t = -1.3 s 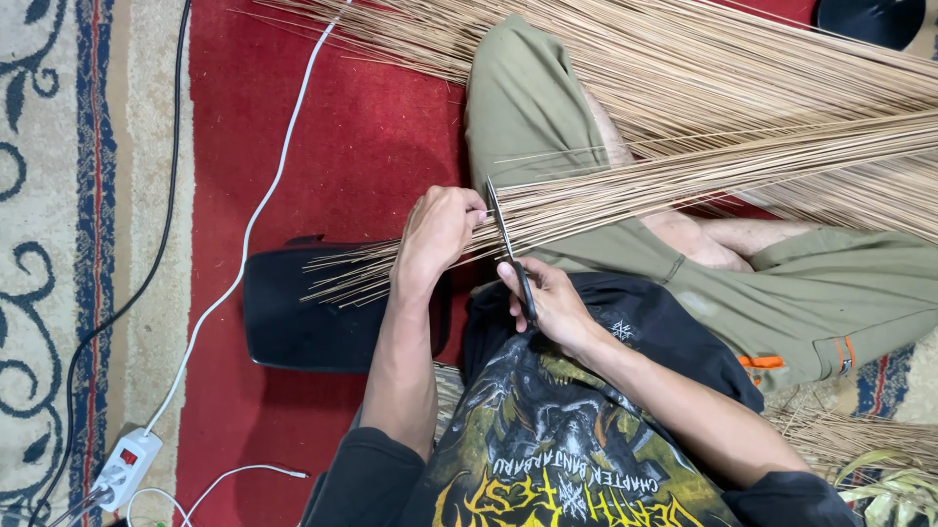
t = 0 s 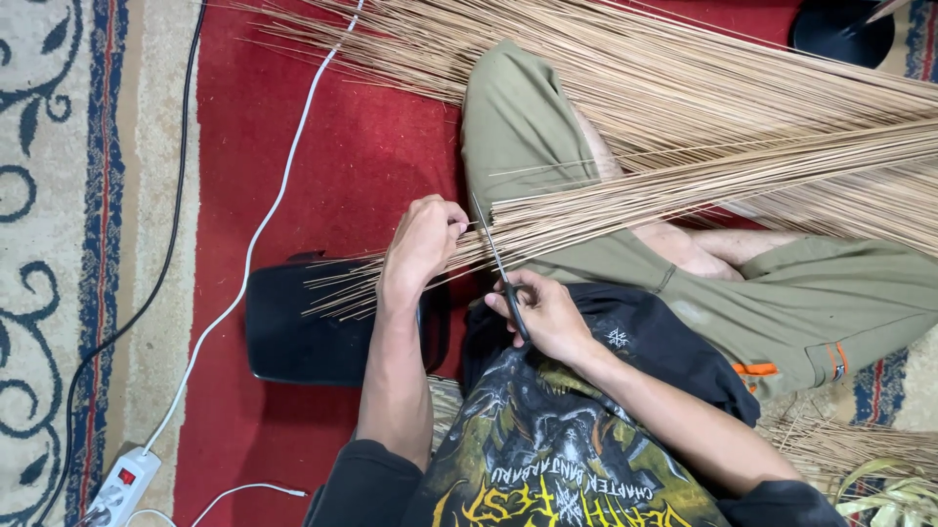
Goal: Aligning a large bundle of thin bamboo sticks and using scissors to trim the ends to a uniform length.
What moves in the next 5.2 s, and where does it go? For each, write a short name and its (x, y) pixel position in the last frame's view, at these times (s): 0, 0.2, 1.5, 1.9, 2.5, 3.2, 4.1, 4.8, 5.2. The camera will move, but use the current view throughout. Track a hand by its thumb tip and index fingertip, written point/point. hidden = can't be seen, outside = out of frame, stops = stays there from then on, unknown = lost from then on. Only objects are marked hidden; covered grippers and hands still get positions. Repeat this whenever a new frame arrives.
black-handled scissors: (506, 284) (514, 271) (593, 219) (638, 229) (748, 225) (759, 204) (761, 202) (796, 229) (799, 226)
left hand: (461, 227)/(469, 226) (466, 230)/(474, 227) (538, 248)/(547, 243) (578, 256)/(591, 252) (673, 238)/(689, 238) (709, 214)/(747, 152) (659, 210)/(689, 157) (744, 267)/(705, 222) (745, 270)/(721, 215)
right hand: (488, 302)/(494, 296) (494, 300)/(501, 281) (563, 247)/(577, 216) (603, 253)/(622, 222) (709, 254)/(733, 216) (733, 222)/(758, 198) (730, 217)/(752, 198) (762, 224)/(789, 217) (763, 219)/(787, 213)

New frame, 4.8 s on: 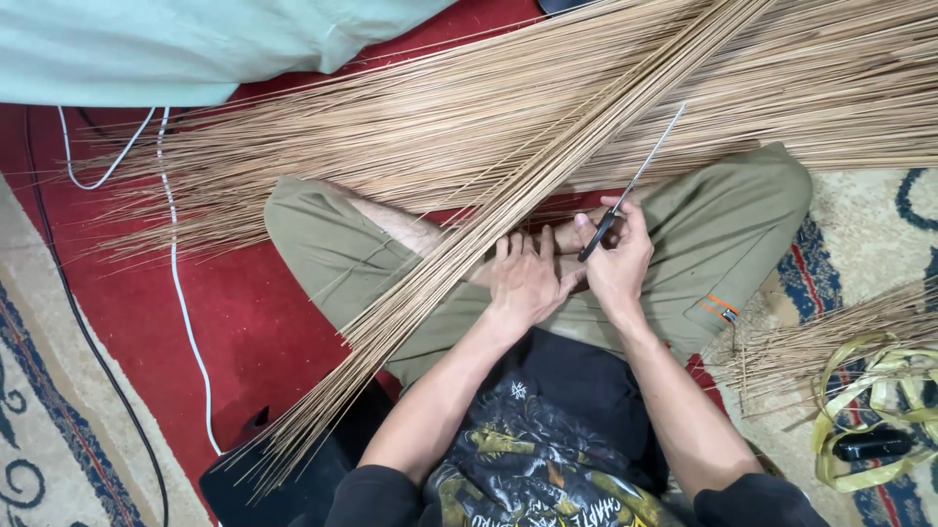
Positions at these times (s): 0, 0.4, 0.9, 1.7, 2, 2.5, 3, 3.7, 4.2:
black-handled scissors: (616, 209) (612, 209) (611, 210) (501, 261) (441, 311) (390, 370) (437, 391) (445, 379) (447, 378)
left hand: (586, 270)/(545, 231) (589, 271)/(556, 218) (589, 284)/(561, 221) (453, 346)/(443, 302) (384, 376)/(370, 348) (342, 383)/(332, 368) (335, 374)/(336, 364) (342, 370)/(346, 367) (343, 371)/(347, 369)
right hand: (583, 220)/(605, 200) (577, 220)/(597, 201) (575, 223)/(596, 204) (470, 294)/(481, 262) (425, 347)/(429, 313) (382, 411)/(382, 375) (467, 421)/(446, 384) (470, 406)/(457, 374) (477, 402)/(455, 374)

